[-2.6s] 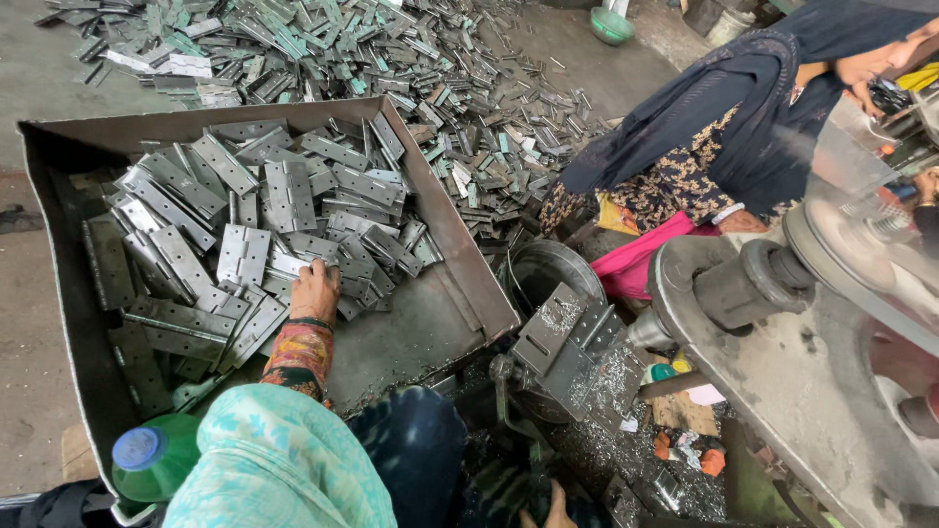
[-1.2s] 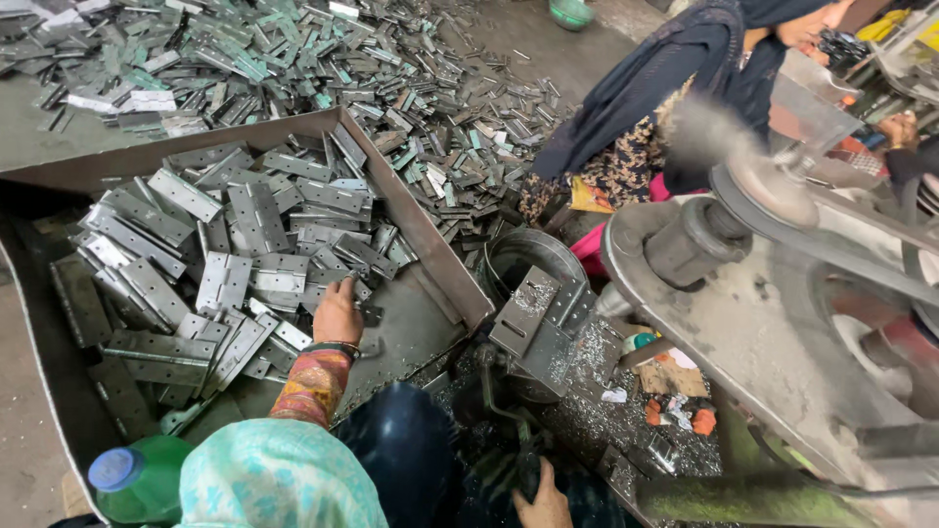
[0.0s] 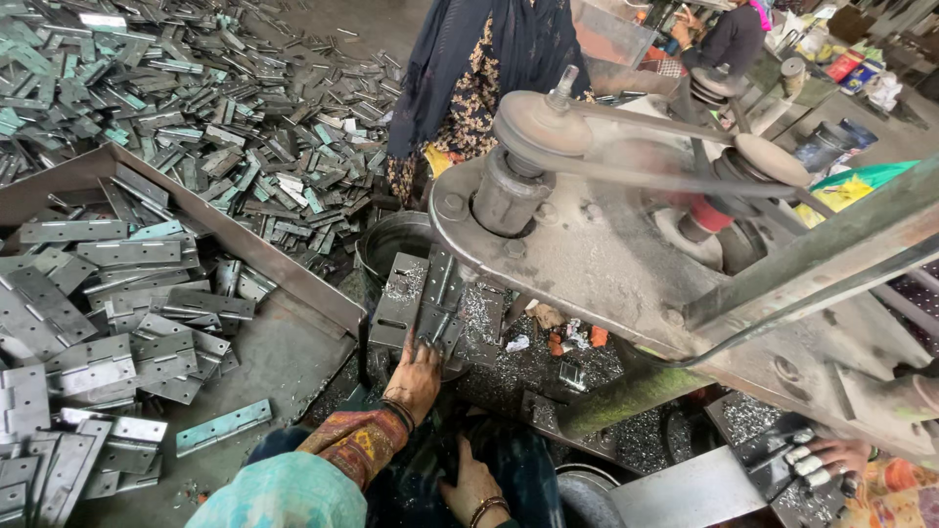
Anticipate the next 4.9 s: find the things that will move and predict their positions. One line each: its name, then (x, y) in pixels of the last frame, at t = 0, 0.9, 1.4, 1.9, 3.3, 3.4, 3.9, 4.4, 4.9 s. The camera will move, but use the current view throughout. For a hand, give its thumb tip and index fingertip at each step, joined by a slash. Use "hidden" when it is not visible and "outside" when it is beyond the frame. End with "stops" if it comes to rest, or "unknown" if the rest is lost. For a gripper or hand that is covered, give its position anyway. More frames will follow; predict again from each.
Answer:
grey steel hinge: (436, 323) (437, 315) (445, 308) (441, 307) (446, 296) (448, 297) (447, 283) (446, 286) (441, 327)
metal lever with black handle: (440, 433) (448, 451) (451, 451) (448, 436) (445, 452) (450, 454) (447, 453) (449, 443) (453, 421)
left hand: (428, 380)/(435, 347) (438, 364)/(436, 344) (437, 353)/(434, 344) (440, 358)/(435, 351) (437, 347)/(434, 329) (434, 349)/(434, 327) (441, 328)/(434, 310) (432, 332)/(429, 320) (425, 389)/(431, 366)
right hand: (441, 487)/(464, 434) (445, 507)/(466, 450) (444, 507)/(467, 450) (451, 489)/(470, 435) (439, 504)/(462, 452) (441, 502)/(464, 447) (439, 509)/(463, 451) (444, 495)/(466, 445) (451, 474)/(471, 424)

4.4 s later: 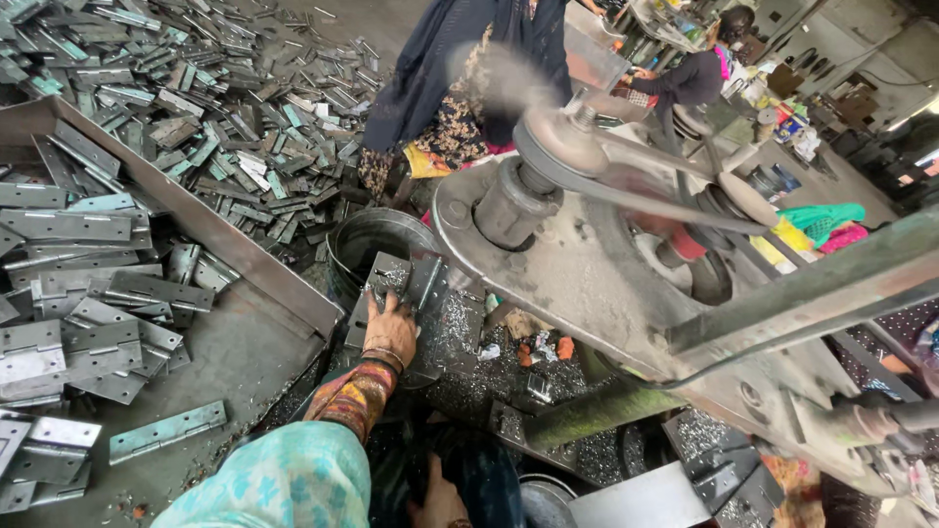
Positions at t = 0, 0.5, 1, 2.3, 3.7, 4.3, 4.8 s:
grey steel hinge: (427, 287) (419, 330) (417, 344) (420, 328) (421, 316) (424, 313) (425, 302)
metal lever with black handle: (418, 447) (426, 426) (440, 423) (423, 449) (422, 433) (425, 435) (417, 448)
left hand: (410, 334)/(406, 322) (400, 393)/(407, 369) (399, 359)/(403, 343) (405, 363)/(407, 351) (410, 359)/(405, 351) (413, 350)/(404, 349) (413, 349)/(407, 341)
right hand: (411, 501)/(435, 450) (423, 481)/(444, 430) (434, 436)/(453, 409) (410, 504)/(445, 450) (422, 490)/(446, 434) (420, 498)/(444, 442) (405, 509)/(431, 460)

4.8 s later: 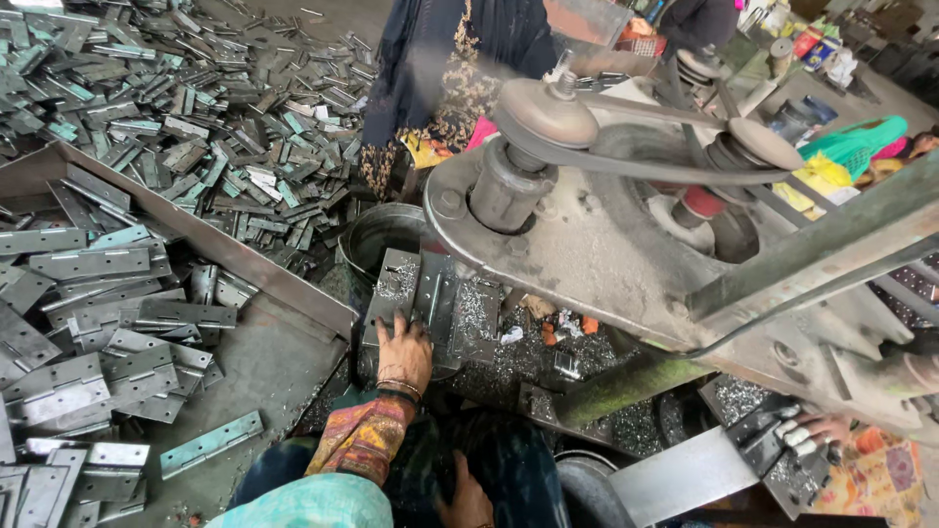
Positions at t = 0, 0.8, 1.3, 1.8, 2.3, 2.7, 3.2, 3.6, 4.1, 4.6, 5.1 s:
grey steel hinge: (434, 301) (436, 291) (436, 287) (437, 281) hidden hidden hidden hidden hidden hidden hidden
teal-tinted steel hinge: (211, 444) (211, 444) (211, 444) (211, 444) (211, 444) (228, 435) (234, 378) (400, 329) (412, 311) (421, 315) (421, 311)
metal lever with black handle: (443, 444) (443, 452) (449, 436) (441, 456) (436, 428) (436, 428) (417, 431) (424, 430) (424, 432) (430, 449) (432, 448)
left hand: (427, 348)/(420, 341) (428, 335)/(425, 326) (430, 336)/(425, 323) (436, 329)/(426, 312) (266, 404)/(271, 376) (234, 439)/(234, 415) (243, 379)/(221, 349) (396, 397)/(403, 352) (401, 358)/(412, 344) (406, 351)/(404, 344) (417, 343)/(408, 342)
right hand: (437, 505)/(458, 455) (435, 504)/(459, 455) (452, 492)/(470, 436) (437, 504)/(459, 453) (442, 483)/(459, 437) (437, 475)/(458, 431) (419, 483)/(437, 431) (417, 483)/(440, 430) (418, 490)/(444, 439) (419, 498)/(442, 448) (426, 502)/(449, 447)

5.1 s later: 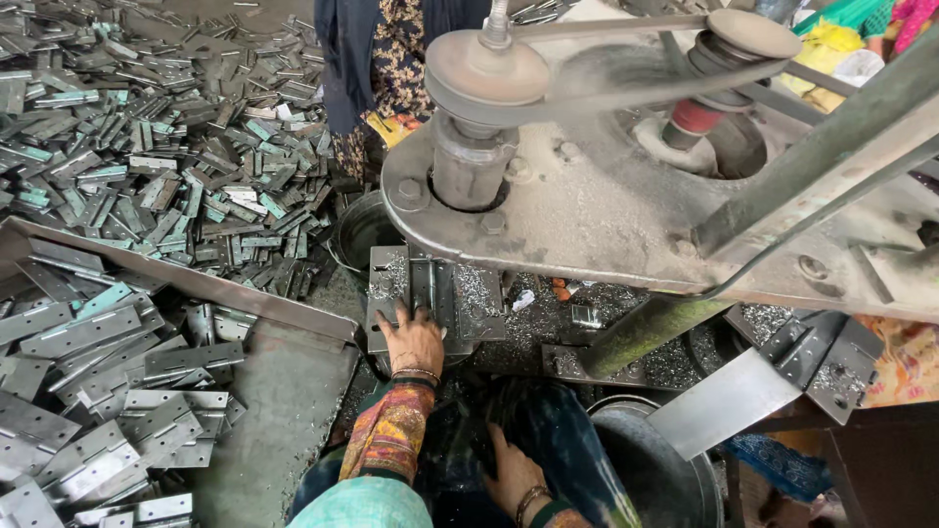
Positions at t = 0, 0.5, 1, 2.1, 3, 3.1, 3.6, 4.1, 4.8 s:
teal-tinted steel hinge: (431, 296) (432, 287) (440, 287) (434, 281) (433, 276) (431, 281) (438, 317) (431, 336) (460, 339)
metal lever with black handle: (478, 425) (477, 416) (480, 432) (480, 426) (479, 422) (476, 414) (480, 407) (480, 384) (487, 398)
left hand: (436, 329)/(428, 330) (432, 327)/(427, 325) (437, 323)/(434, 308) (430, 315)/(425, 295) (430, 312)/(422, 297) (428, 321)/(422, 298) (435, 367)/(433, 349) (417, 337)/(408, 322) (435, 322)/(425, 297)
right hand: (485, 477)/(495, 420) (484, 474)/(491, 414) (485, 476)/(496, 423) (486, 485)/(492, 422) (487, 479)/(496, 424) (490, 472)/(495, 416) (489, 463)/(497, 405) (482, 391)/(498, 358) (481, 379)/(482, 355)

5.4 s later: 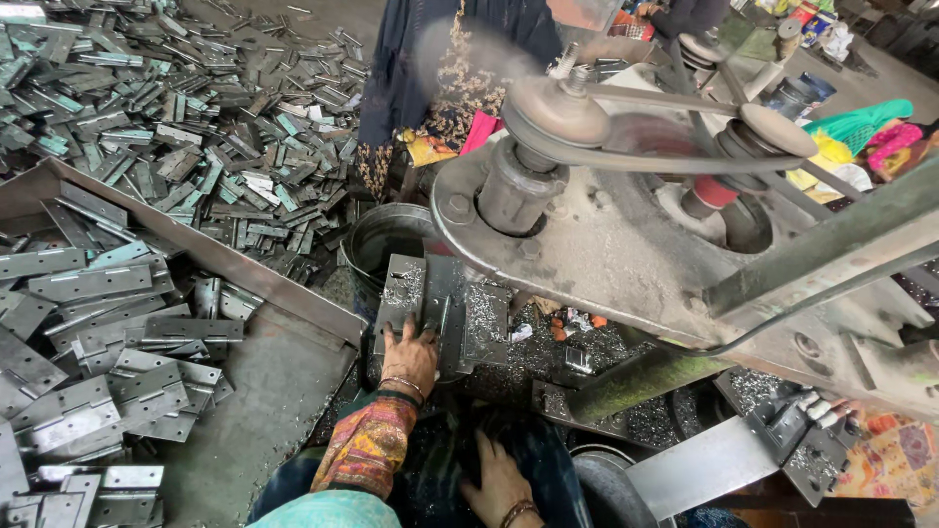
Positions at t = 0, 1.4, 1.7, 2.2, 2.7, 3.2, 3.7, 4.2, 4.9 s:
teal-tinted steel hinge: (443, 323) (437, 306) (435, 290) (438, 297) (438, 290) (443, 286) (447, 273) hidden hidden
metal lever with black handle: (465, 433) (461, 445) (458, 447) (459, 434) (455, 451) (464, 440) (462, 448) (462, 411) (473, 409)
wide silver steel hinge: outside outside outside outside outside outside outside outside (5, 446)
left hand: (426, 363)/(432, 343) (432, 342)/(429, 335) (433, 327)/(429, 328) (429, 343)/(433, 322) (437, 347)/(436, 326) (439, 331)/(431, 315) (450, 326)/(439, 305) (250, 393)/(234, 377) (85, 432)/(3, 449)
right hand: (465, 483)/(483, 427) (462, 505)/(477, 444) (457, 502)/(473, 443) (461, 493)/(478, 435) (453, 502)/(473, 449) (466, 497)/(480, 438) (460, 495)/(481, 441) (475, 462)/(491, 411) (488, 462)/(501, 412)

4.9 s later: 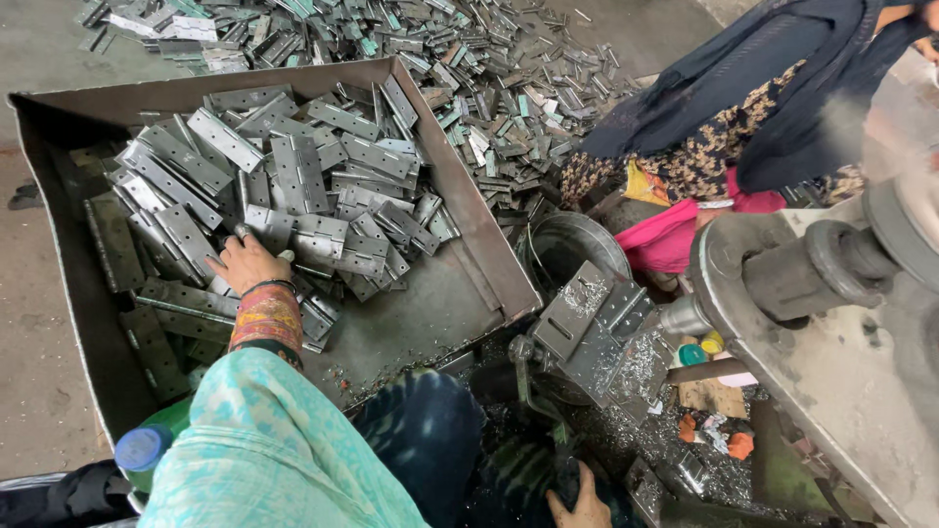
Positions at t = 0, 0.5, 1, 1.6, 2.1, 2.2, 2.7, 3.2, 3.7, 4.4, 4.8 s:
dark steel hinge: hidden hidden (416, 317) (416, 323) (413, 328) (410, 325) (550, 311) (587, 338) (601, 331) stops
metal lever with black handle: (560, 437) (554, 437) (552, 429) (555, 431) (555, 433) (553, 429) (551, 436) (552, 444) (524, 452) stops
wide silver steel hinge: (264, 235) (295, 260) hidden hidden hidden hidden hidden hidden hidden hidden hidden
left hand: (291, 255)/(245, 234) (370, 301)/(346, 283) (404, 342)/(403, 322) (410, 346)/(412, 324) (413, 343)/(414, 302) (407, 336)/(404, 299) (543, 347)/(549, 312) (556, 374)/(566, 368) (571, 374)/(588, 356) (578, 365)/(568, 355) (573, 363)/(568, 353)
right hand: (550, 492)/(583, 458) (542, 490)/(576, 459) (539, 484)/(570, 452) (539, 483)/(573, 451) (539, 489)/(573, 455) (536, 489)/(570, 453) (530, 483)/(563, 448) (529, 490)/(563, 456) (502, 496)/(531, 462) (500, 511)/(542, 471) (500, 501)/(540, 463)

